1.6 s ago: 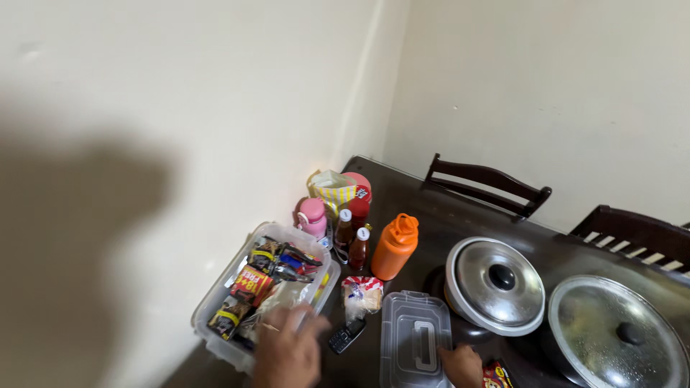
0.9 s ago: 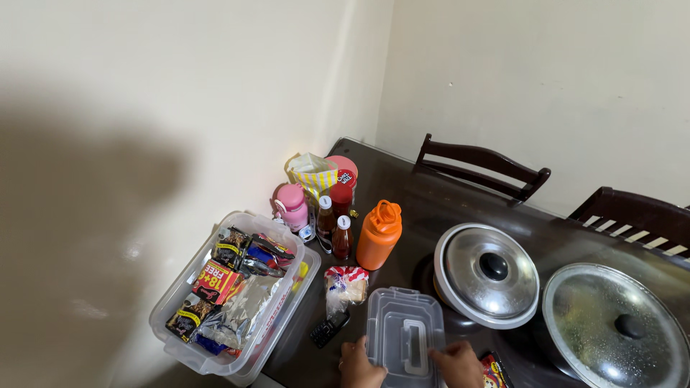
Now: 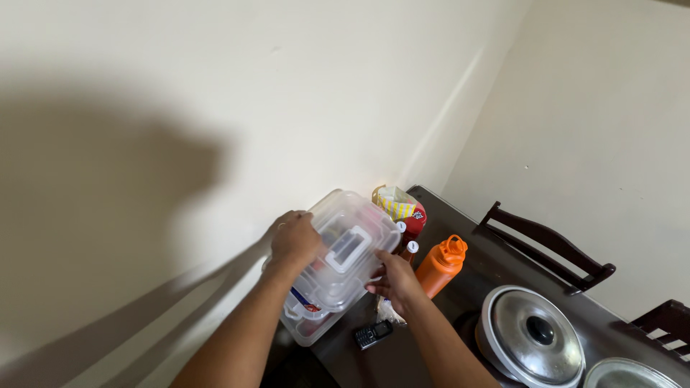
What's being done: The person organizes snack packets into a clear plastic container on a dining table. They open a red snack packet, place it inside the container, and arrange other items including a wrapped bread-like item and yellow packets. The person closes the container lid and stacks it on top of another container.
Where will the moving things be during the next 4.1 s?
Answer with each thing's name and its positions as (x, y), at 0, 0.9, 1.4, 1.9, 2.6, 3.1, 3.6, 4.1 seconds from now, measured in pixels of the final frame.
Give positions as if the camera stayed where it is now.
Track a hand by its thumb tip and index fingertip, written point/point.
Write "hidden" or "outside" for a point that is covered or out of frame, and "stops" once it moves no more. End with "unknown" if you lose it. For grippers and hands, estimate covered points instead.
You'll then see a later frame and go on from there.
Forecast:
clear plastic lid with white handle: (343, 248) (327, 258) stops
left hand: (313, 235)/(310, 219) (324, 218)/(327, 192) (387, 293)/(380, 242) (409, 361)/(398, 303) (368, 302)/(359, 254) (374, 318)/(369, 267) (394, 336)/(392, 278) (412, 357)/(413, 299)
right hand: (379, 251)/(375, 261) (378, 228)/(396, 216) (396, 292)/(412, 242) (433, 360)/(444, 306) (438, 328)/(453, 282) (430, 331)/(446, 288) (440, 339)/(456, 292) (458, 368)/(474, 319)

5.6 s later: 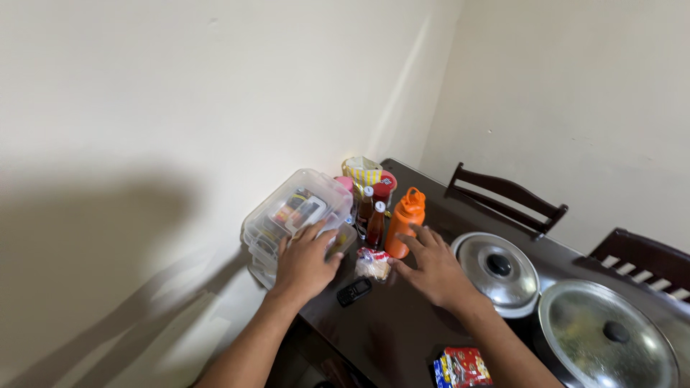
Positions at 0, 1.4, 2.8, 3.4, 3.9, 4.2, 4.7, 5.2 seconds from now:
clear plastic lid with white handle: (298, 212) (307, 237) (289, 221) (391, 304) (397, 309) (405, 324) stops
clear plastic container of snack packets: (296, 227) (304, 243) (286, 225) (388, 308) (394, 313) (402, 327) stops
red and blue snack packet: (463, 369) (463, 369) (463, 369) (463, 369) (463, 369) (463, 369) (472, 361) (468, 382)
left hand: (339, 258)/(334, 232) (285, 281)/(261, 289) (276, 263)/(277, 268) (339, 318)/(339, 322) (340, 347)/(342, 355) (255, 302)/(257, 306) (263, 308)/(257, 311) (366, 334)/(372, 321)
right hand: (392, 263)/(400, 236) (330, 204)/(340, 198) (319, 192)/(333, 203) (424, 289)/(439, 304) (419, 280)/(427, 284) (451, 297)/(451, 289) outside/(451, 362) outside

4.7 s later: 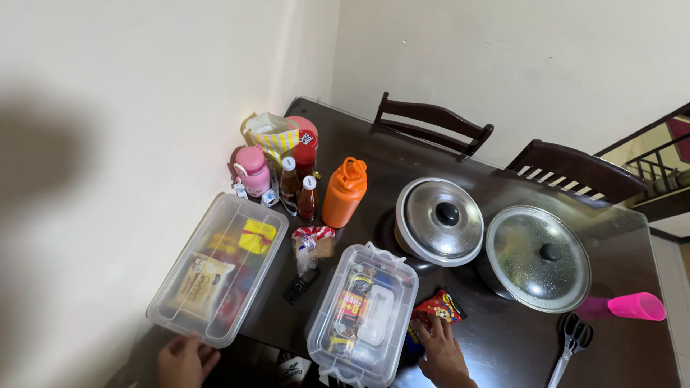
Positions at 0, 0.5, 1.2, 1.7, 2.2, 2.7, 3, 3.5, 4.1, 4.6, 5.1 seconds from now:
red and blue snack packet: (433, 316) (434, 332) (459, 345) outside outside outside outside outside outside outside outside
left hand: (196, 334)/(189, 337) (329, 340)/(333, 325) (429, 312)/(417, 293) (391, 268)/(395, 269) (372, 287)/(379, 283) (398, 296)/(395, 293) (402, 294)/(400, 289) (398, 276)/(410, 278) (398, 276)/(402, 279) (403, 285)/(412, 278) (407, 291)/(412, 273)
right hand: (426, 361)/(414, 320) (434, 348)/(431, 340) (451, 294)/(442, 287) (424, 263)/(412, 258) (447, 285)/(427, 295) (421, 275)/(422, 271) (416, 287)/(419, 281) (433, 289)/(417, 288) (416, 305)/(416, 286) (421, 287)/(424, 290) (415, 295)/(413, 276)

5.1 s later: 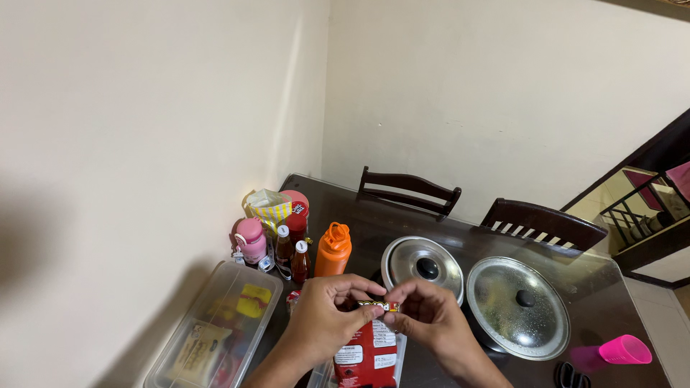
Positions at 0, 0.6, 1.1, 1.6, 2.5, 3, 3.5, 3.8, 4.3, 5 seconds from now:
red and blue snack packet: (367, 351) (376, 351) (377, 352) (381, 346) (377, 337) (369, 351) (373, 341) (370, 330) (387, 343) (405, 333)
left hand: (381, 310)/(385, 296) (380, 313)/(381, 301) (376, 317)/(374, 309) (373, 302)/(377, 301) (371, 303)/(377, 294) (370, 318)/(376, 311) (371, 306)/(376, 312) (369, 305)/(371, 303) (381, 314)/(384, 309) (361, 338)/(357, 327)
right hand: (391, 317)/(388, 301) (395, 314)/(390, 309) (397, 319)/(385, 302) (396, 311)/(396, 311) (392, 304)/(392, 308) (387, 320)/(387, 317) (391, 316)/(387, 312) (389, 307)/(377, 298) (395, 320)/(378, 314) (415, 321)/(402, 311)

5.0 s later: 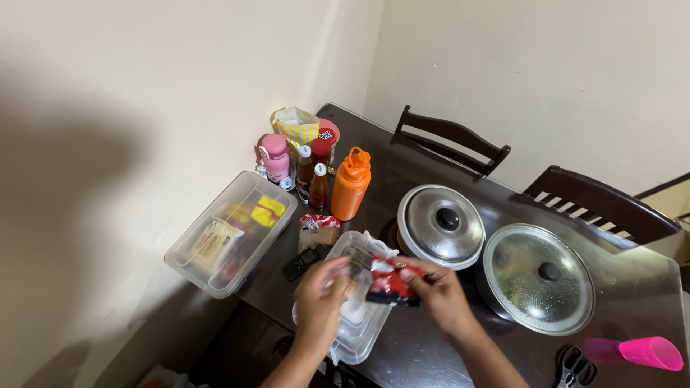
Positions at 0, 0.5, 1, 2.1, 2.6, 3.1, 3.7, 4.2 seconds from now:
clear plastic lid with white handle: (350, 297) (350, 297) (350, 297) (338, 307) (342, 295) (355, 273) (363, 259) (367, 256)
red and blue snack packet: (394, 281) (439, 274) (455, 303) (459, 377) (449, 296) (368, 336) (374, 288) (391, 299)
left hand: (346, 274)/(346, 264) (318, 342)/(301, 330) (312, 347)/(302, 298) (330, 352)/(347, 336) (309, 347)/(345, 316) (335, 298)/(363, 273) (341, 277)/(367, 253) (344, 270)/(368, 248)
right hand: (406, 272)/(395, 261) (456, 270)/(446, 257) (470, 300)/(459, 286) (478, 379)/(472, 360) (469, 295)/(458, 278) (378, 330)/(377, 325) (374, 291)/(371, 280) (396, 290)/(400, 287)

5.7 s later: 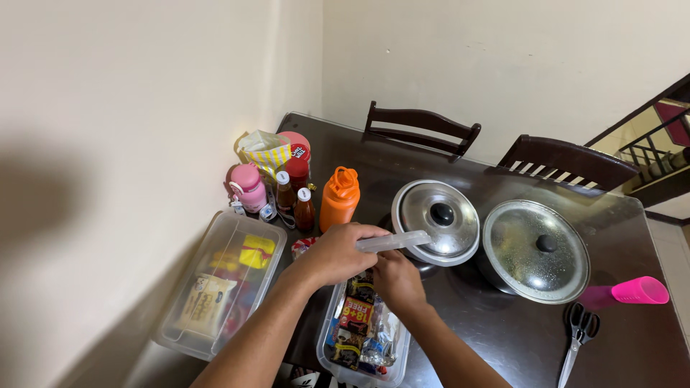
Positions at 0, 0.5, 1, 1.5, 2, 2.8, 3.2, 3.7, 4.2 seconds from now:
clear plastic lid with white handle: (386, 242) (384, 243) (386, 242) (393, 263) (369, 313) (374, 315) (369, 311) (377, 303) (377, 305)
clear plastic container of snack packets: (367, 327) (367, 327) (367, 327) (367, 327) (367, 327) (370, 321) (365, 315) (374, 307) (373, 309)
left hand: (371, 259)/(387, 237) (369, 259)/(384, 239) (372, 258)/(387, 237) (375, 288)/(400, 263) (365, 373)/(360, 370) (337, 331)/(336, 304) (335, 324)/(325, 300) (344, 321)/(322, 297) (338, 319)/(341, 322)
right hand: (375, 267)/(372, 260) (365, 265)/(361, 255) (382, 277)/(366, 267) (442, 285)/(427, 275) (400, 332)/(414, 322) (395, 325)/(402, 316) (392, 276)/(401, 229) (395, 266)/(390, 242) (396, 260)/(392, 242)

